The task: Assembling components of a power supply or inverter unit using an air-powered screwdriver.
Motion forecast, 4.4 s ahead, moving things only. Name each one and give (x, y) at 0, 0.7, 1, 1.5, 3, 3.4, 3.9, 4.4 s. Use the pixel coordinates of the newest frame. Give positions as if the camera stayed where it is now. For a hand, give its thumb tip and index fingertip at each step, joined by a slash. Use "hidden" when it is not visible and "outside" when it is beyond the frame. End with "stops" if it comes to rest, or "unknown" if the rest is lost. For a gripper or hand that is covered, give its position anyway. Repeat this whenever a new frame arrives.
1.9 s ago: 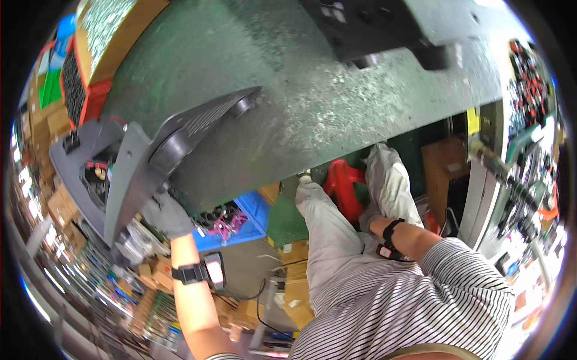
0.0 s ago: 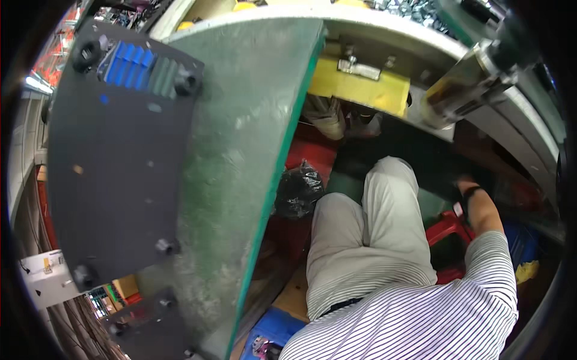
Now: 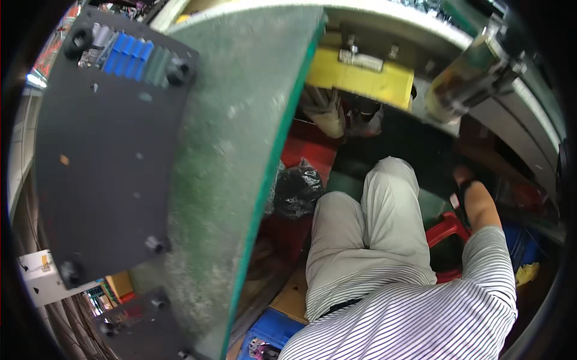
dark grey L-shaped metal chassis with fan: (142, 328) (142, 328) (142, 328) (142, 328) (142, 328) (142, 328) (142, 328) (163, 339)
red plastic stool: (445, 243) (445, 243) (445, 243) (445, 243) (445, 243) (445, 243) (437, 251) (428, 258)
left hand: (199, 350)/(180, 347) (267, 266)/(258, 261) (311, 222)/(303, 220) (334, 214)/(327, 214) outside outside (217, 359)/(205, 353) (204, 346)/(189, 343)
right hand: (448, 170)/(450, 170) (413, 140)/(416, 132) (415, 129)/(417, 122) (404, 100)/(401, 88) (358, 160)/(356, 160) (330, 200)/(327, 205) (317, 264)/(320, 254) (409, 255)/(411, 245)

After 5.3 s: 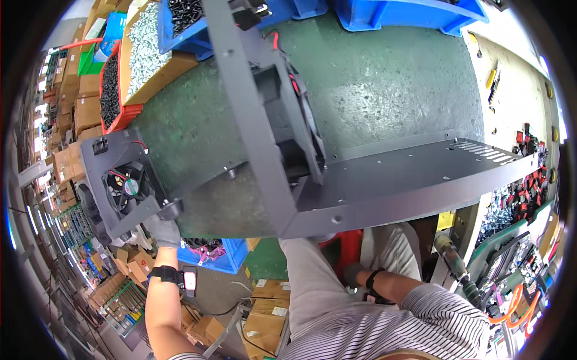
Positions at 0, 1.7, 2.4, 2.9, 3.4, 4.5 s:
dark grey L-shaped metal chassis with fan: (153, 200) (161, 162) stops
screwdriver bit with red band: hidden hidden hidden outside (398, 347) (415, 330)

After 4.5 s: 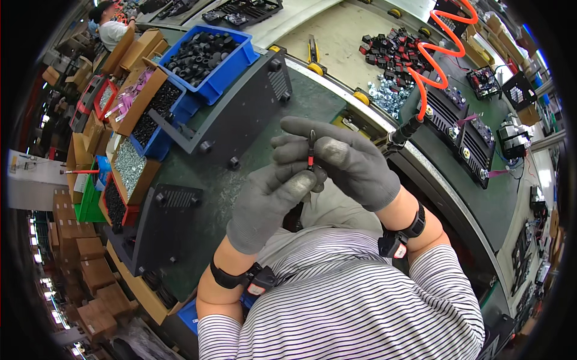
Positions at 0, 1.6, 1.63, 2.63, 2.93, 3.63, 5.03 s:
pneumatic screwdriver with orange coiled hose: (399, 137) (330, 135) (330, 140) (307, 200) (315, 206) (320, 219) (319, 213)
screwdriver bit with red band: (311, 157) hidden hidden (330, 133) (324, 127) (314, 143) (257, 182)
left hand: (309, 178)/(318, 174) (303, 72)/(313, 66) (301, 75)/(309, 67) (302, 139)/(320, 146) (327, 158)/(331, 158) (336, 167)/(335, 166) (256, 228)/(258, 216)
right hand: (327, 145)/(291, 126) (380, 195)/(372, 172) (383, 188)/(375, 163) (342, 107)/(310, 103) (330, 97)/(301, 99) (314, 129)/(290, 137) (332, 223)/(312, 208)

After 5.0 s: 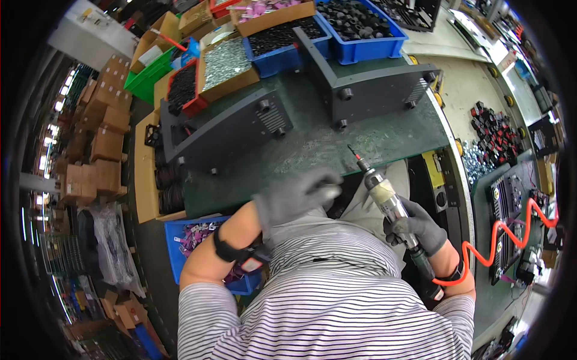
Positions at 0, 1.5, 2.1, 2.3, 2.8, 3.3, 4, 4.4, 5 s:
dark grey L-shaped metal chassis with fan: (221, 135) (221, 135) (221, 135) (221, 135) (232, 134) (225, 155) (242, 155) (241, 149) (241, 149)
pneumatic screwdriver with orange coiled hose: (395, 214) (469, 196) stops
black vented panel with circuit board and pink strap: (505, 252) (505, 252) (498, 251) (503, 267) (533, 159) (288, 85) (276, 82) (275, 58) (275, 58)
left hand: (336, 193)/(336, 184) (337, 132)/(344, 122) (300, 114)/(302, 99) (236, 99)/(224, 77) (218, 137)/(203, 126) (217, 160)/(203, 155) (233, 143)/(217, 141) (233, 139)/(211, 109) (371, 78)/(368, 51)
right hand: (397, 229)/(383, 207) (508, 264)/(500, 258) (504, 269)/(501, 267) (499, 293)/(502, 289) unknown

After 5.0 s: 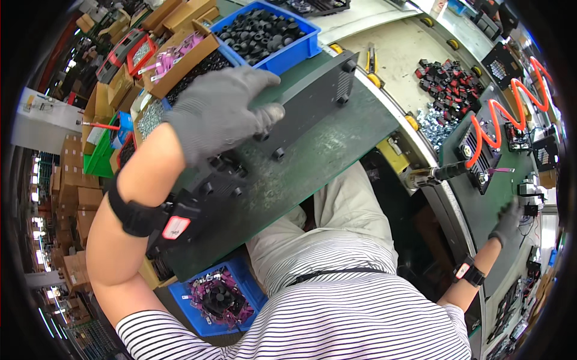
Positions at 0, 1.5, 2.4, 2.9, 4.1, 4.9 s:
dark grey L-shaped metal chassis with fan: (298, 106) (279, 139) stops
pneumatic screwdriver with orange coiled hose: (437, 174) (437, 174) (437, 174) (435, 179) (431, 181) (387, 218)
black vented panel with circuit board and pink strap: (480, 155) (338, 51) (320, 66) stops
left hand: (278, 110)/(268, 77) (284, 144)/(263, 148) (265, 123)/(255, 98) (117, 204)/(114, 197) (114, 173)/(117, 171) (94, 174)/(111, 146)
right hand: (516, 195)/(516, 192) (347, 68)/(350, 69) (364, 63)/(351, 77) (430, 190)/(428, 175) (426, 180)/(417, 178) (405, 241)/(393, 211)

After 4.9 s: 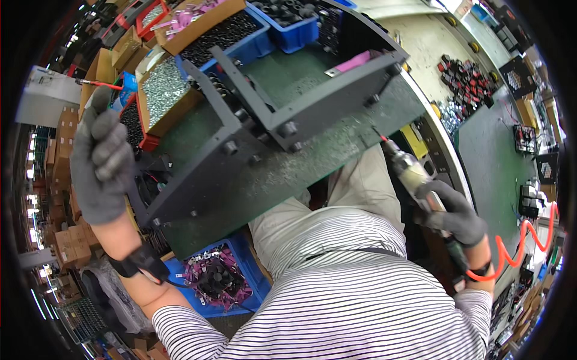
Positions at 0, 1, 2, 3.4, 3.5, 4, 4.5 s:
dark grey L-shaped metal chassis with fan: (311, 101) (311, 101) (349, 86) (318, 98) stops
pneumatic screwdriver with orange coiled hose: (426, 198) (452, 178) (469, 134) (504, 132) (501, 130) (482, 147) (440, 180)
screwdriver bit with red band: (381, 136) (390, 126) (410, 81) (464, 54) (458, 53) (442, 87) (381, 132)
left hand: (89, 125)/(115, 94) (372, 98)/(385, 109) (376, 56)/(351, 65) (447, 165)/(445, 140) (447, 164)/(443, 141) (363, 123)/(373, 119) (343, 122)/(359, 121)
right hand: (431, 226)/(419, 195) (441, 220)/(419, 181) (452, 172)/(433, 138) (489, 122)/(447, 91) (489, 122)/(439, 88) (479, 173)/(445, 148) (436, 219)/(409, 184)

